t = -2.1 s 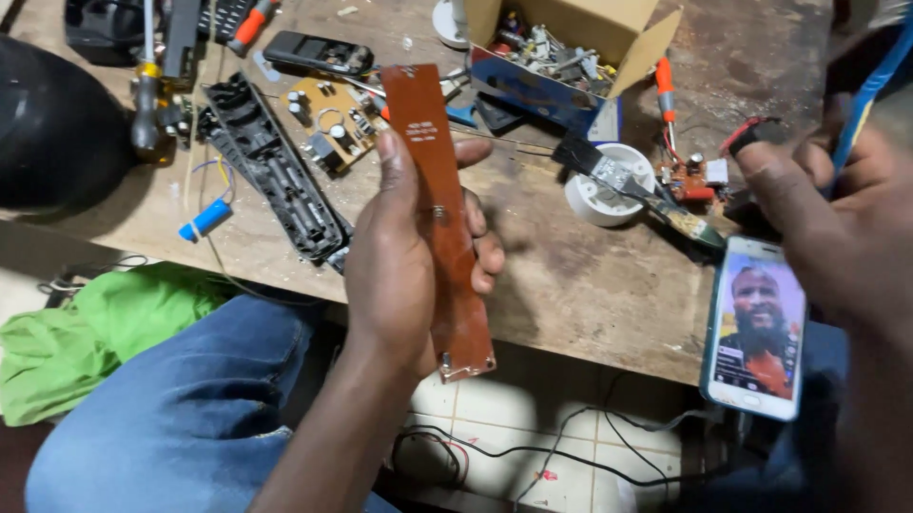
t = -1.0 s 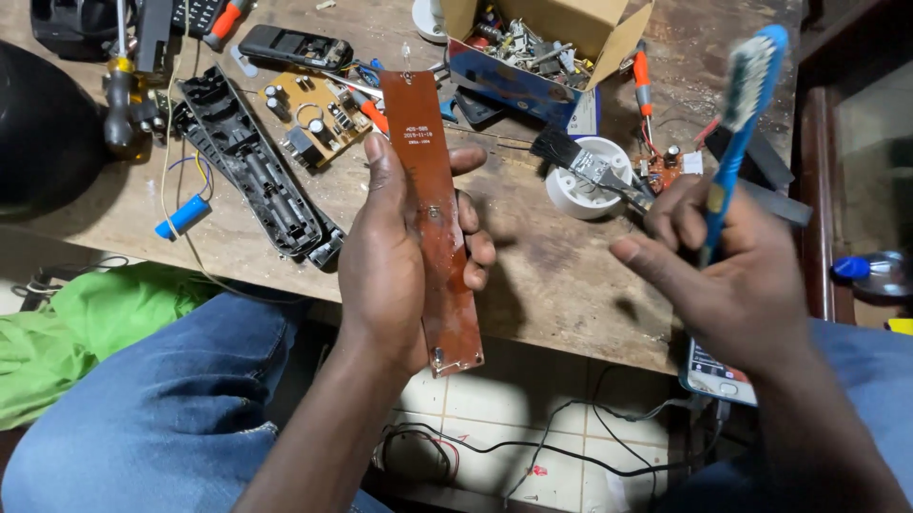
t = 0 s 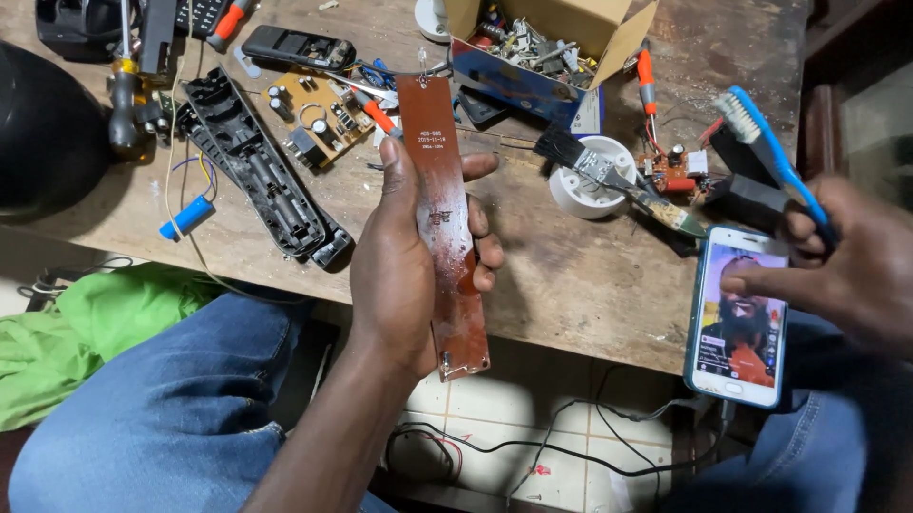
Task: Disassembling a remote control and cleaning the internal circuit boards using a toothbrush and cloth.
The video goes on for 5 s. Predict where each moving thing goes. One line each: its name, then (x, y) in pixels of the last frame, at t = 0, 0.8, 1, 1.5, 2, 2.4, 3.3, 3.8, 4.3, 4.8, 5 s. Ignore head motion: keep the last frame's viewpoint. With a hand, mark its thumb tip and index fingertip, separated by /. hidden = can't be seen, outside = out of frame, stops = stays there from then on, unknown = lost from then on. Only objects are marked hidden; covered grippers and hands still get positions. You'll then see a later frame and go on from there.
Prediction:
long brown and green circuit board: (444, 225) (424, 218) (445, 225) (456, 232) (447, 216) (426, 209) (418, 207) (402, 204) (422, 215) (379, 194) (358, 190)
blue toothbrush: (792, 182) (558, 304) (560, 276) (543, 329) (549, 279) (527, 297) (541, 275) (540, 282) (528, 277) (473, 285) (455, 303)
left hand: (381, 148)/(495, 159) (364, 139)/(467, 152) (401, 143)/(490, 168) (419, 152)/(498, 186) (399, 140)/(481, 187) (364, 137)/(448, 180) (354, 141)/(446, 174) (343, 136)/(422, 169) (365, 139)/(443, 183) (296, 132)/(390, 167) (277, 142)/(379, 160)
right hand: (731, 291)/(806, 252) (593, 322)/(558, 294) (592, 303)/(572, 272) (580, 327)/(540, 316) (579, 299)/(554, 272) (562, 313)/(537, 291) (571, 295)/(547, 264) (573, 295)/(546, 268) (565, 286)/(539, 257) (499, 317)/(501, 329) (480, 329)/(489, 348)

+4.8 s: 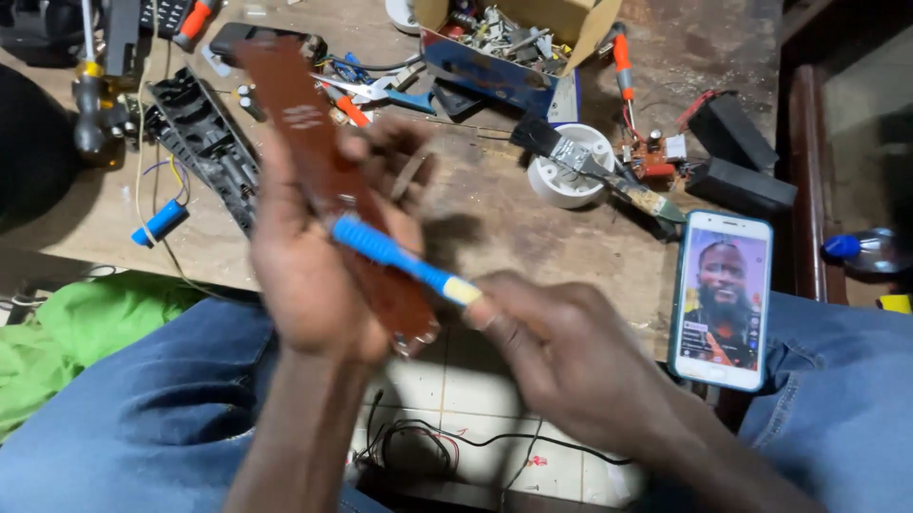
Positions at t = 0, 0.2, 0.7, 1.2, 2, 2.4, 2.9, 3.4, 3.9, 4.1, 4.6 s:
long brown and green circuit board: (340, 197) (316, 194) (321, 188) (326, 193) (377, 204) (416, 217) (355, 213) (356, 212) (365, 230) (366, 237) (360, 219)
blue toothbrush: (448, 285) (430, 303) (436, 292) (435, 306) (473, 257) (467, 248) (457, 298) (470, 267) (472, 330) (475, 335) (478, 278)
left hand: (249, 136)/(347, 169) (227, 147)/(335, 162) (232, 147)/(346, 160) (252, 150)/(360, 168) (295, 150)/(424, 139) (343, 154)/(463, 157) (259, 141)/(394, 148) (268, 122)/(378, 168) (314, 117)/(394, 201) (325, 126)/(399, 203) (310, 116)/(379, 189)
right hand: (474, 317)/(478, 328) (455, 330)/(467, 348) (458, 327)/(475, 346) (460, 335)/(487, 349) (489, 300)/(505, 312) (479, 290)/(494, 300) (470, 332)/(488, 355) (505, 314)/(509, 317) (553, 337)/(505, 350) (503, 335)/(500, 353) (511, 307)/(500, 334)

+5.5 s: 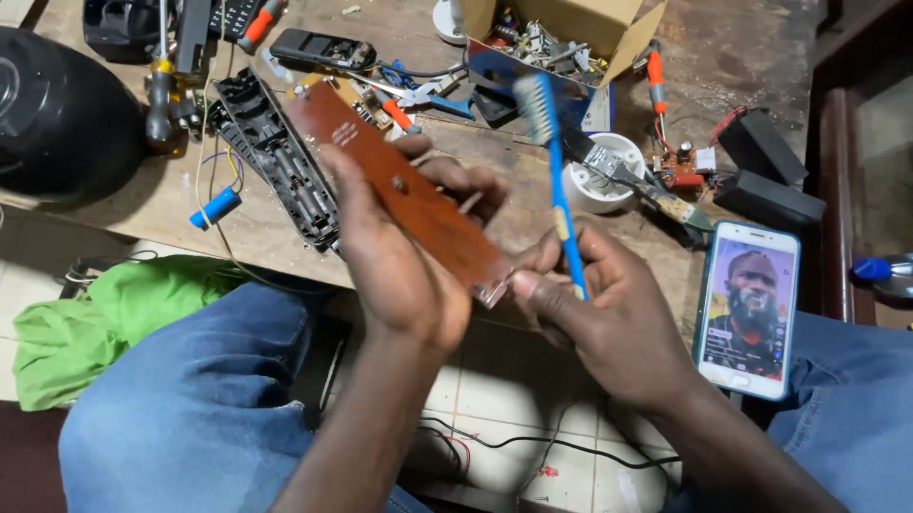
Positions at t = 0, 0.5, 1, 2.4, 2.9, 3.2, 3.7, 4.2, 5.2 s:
long brown and green circuit board: (402, 192) (231, 202) (199, 200) (284, 162) (322, 135) (388, 142) (457, 185) (510, 200) (422, 176)
blue toothbrush: (559, 202) (493, 255) (455, 295) (471, 251) (476, 271) (527, 234) (629, 189) (617, 197) (629, 195)
left hand: (324, 159)/(426, 145) (201, 152)/(296, 197) (190, 141)/(296, 189) (250, 137)/(359, 184) (258, 126)/(419, 154) (320, 120)/(490, 166) (400, 151)/(538, 217) (450, 181)/(591, 249) (352, 156)/(481, 200)
right hand: (518, 279)/(542, 272) (521, 289)/(494, 283) (486, 332)/(471, 329) (495, 300)/(484, 278) (509, 313)/(493, 300) (554, 274)/(536, 262) (553, 271)/(578, 242) (549, 286)/(559, 253) (586, 247)/(578, 293)

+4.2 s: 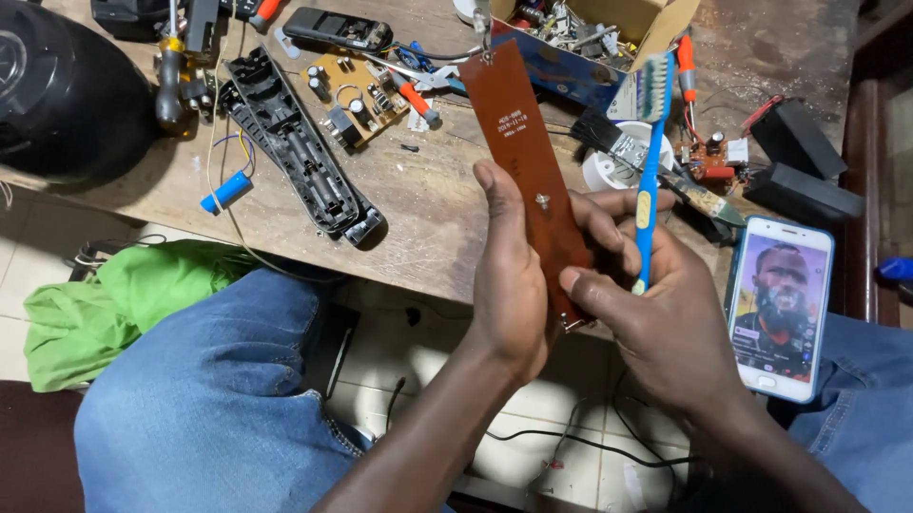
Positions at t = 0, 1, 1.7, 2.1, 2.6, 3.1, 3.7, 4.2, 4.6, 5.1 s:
long brown and green circuit board: (536, 192) (449, 166) (418, 155) (438, 146) (415, 139) (460, 177) (477, 187) (460, 163) (490, 175) (439, 157)
blue toothbrush: (648, 191) (664, 190) (532, 264) (549, 245) (552, 285) (596, 236) (569, 267) (555, 271) (562, 261) (544, 285)
left hand: (476, 171)/(624, 246) (376, 143)/(512, 192) (336, 133)/(483, 178) (368, 120)/(514, 182) (353, 102)/(492, 179) (400, 130)/(524, 189) (417, 149)/(567, 204) (420, 113)/(503, 88) (449, 122)/(545, 118) (411, 108)/(506, 101)
right hand: (572, 282)/(583, 248) (617, 243)/(604, 291) (558, 290)/(577, 324) (572, 274)/(592, 316) (577, 294)/(627, 338) (574, 300)/(568, 281) (550, 315)/(542, 299) (583, 286)/(596, 319) (589, 279)/(587, 303) (570, 290)/(557, 313)

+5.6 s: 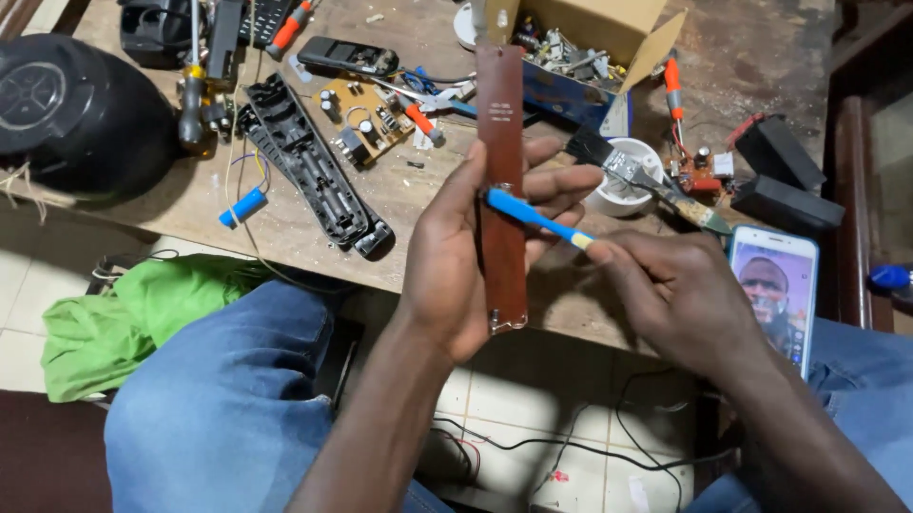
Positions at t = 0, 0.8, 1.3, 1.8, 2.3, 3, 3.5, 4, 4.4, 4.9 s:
long brown and green circuit board: (504, 190) (508, 192) (499, 187) (510, 201) (552, 231) (553, 236) (551, 235) (571, 222) (591, 230) (573, 235)
blue toothbrush: (573, 237) (583, 257) (582, 256) (634, 216) (628, 225) (638, 226) (631, 231) (652, 194) (647, 192) (628, 206)
left hand: (466, 146)/(551, 145) (479, 148)/(569, 145) (463, 144)/(558, 138) (479, 154)/(566, 156) (547, 189)/(585, 208) (540, 178)/(600, 222) (536, 178)/(600, 221) (565, 197)/(605, 231) (590, 210)/(604, 168) (579, 201)/(602, 164)
right hand: (588, 259)/(585, 288) (603, 273)/(588, 272) (606, 277)/(591, 310) (657, 230)/(629, 275) (654, 237)/(641, 276) (660, 246)/(635, 269) (657, 242)/(654, 277) (667, 210)/(649, 270) (660, 211)/(651, 278) (643, 222)/(642, 286)

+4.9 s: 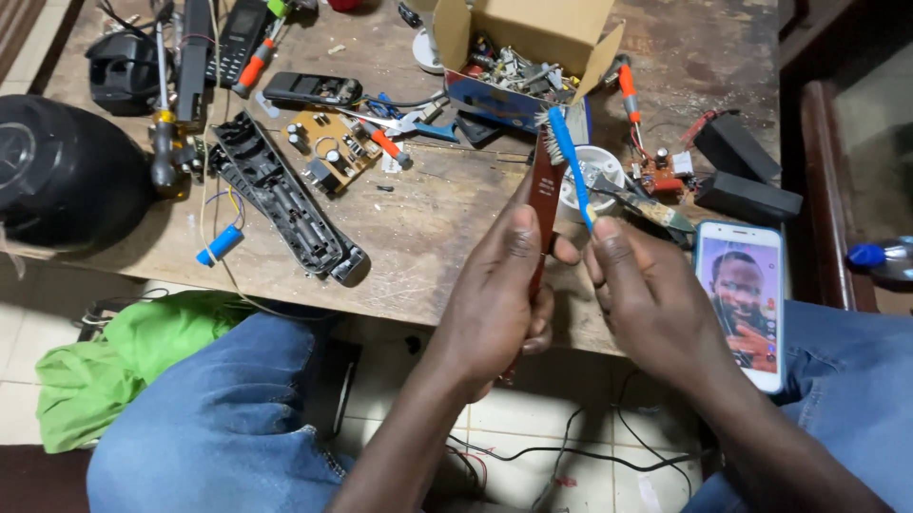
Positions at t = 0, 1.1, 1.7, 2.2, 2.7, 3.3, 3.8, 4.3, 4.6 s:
long brown and green circuit board: (534, 245) (522, 249) (530, 227) (554, 230) (613, 291) (509, 232) (495, 230) (550, 201) (556, 219)
blue toothbrush: (586, 211) (588, 207) (593, 220) (653, 187) (764, 146) (595, 225) (571, 252) (648, 180) (705, 159)
left hand: (531, 213)/(557, 173) (518, 209)/(550, 185) (536, 221)/(547, 159) (597, 277)/(543, 197) (621, 275)/(629, 210) (486, 195)/(512, 156) (473, 185)/(506, 154) (550, 227)/(548, 169) (578, 247)/(545, 159)
right hand: (602, 226)/(608, 288) (604, 233)/(611, 289) (603, 233)/(603, 293) (631, 215)/(614, 262) (666, 197)/(712, 228) (617, 246)/(620, 285) (601, 261)/(607, 277) (670, 201)/(656, 257) (722, 179)/(683, 243)

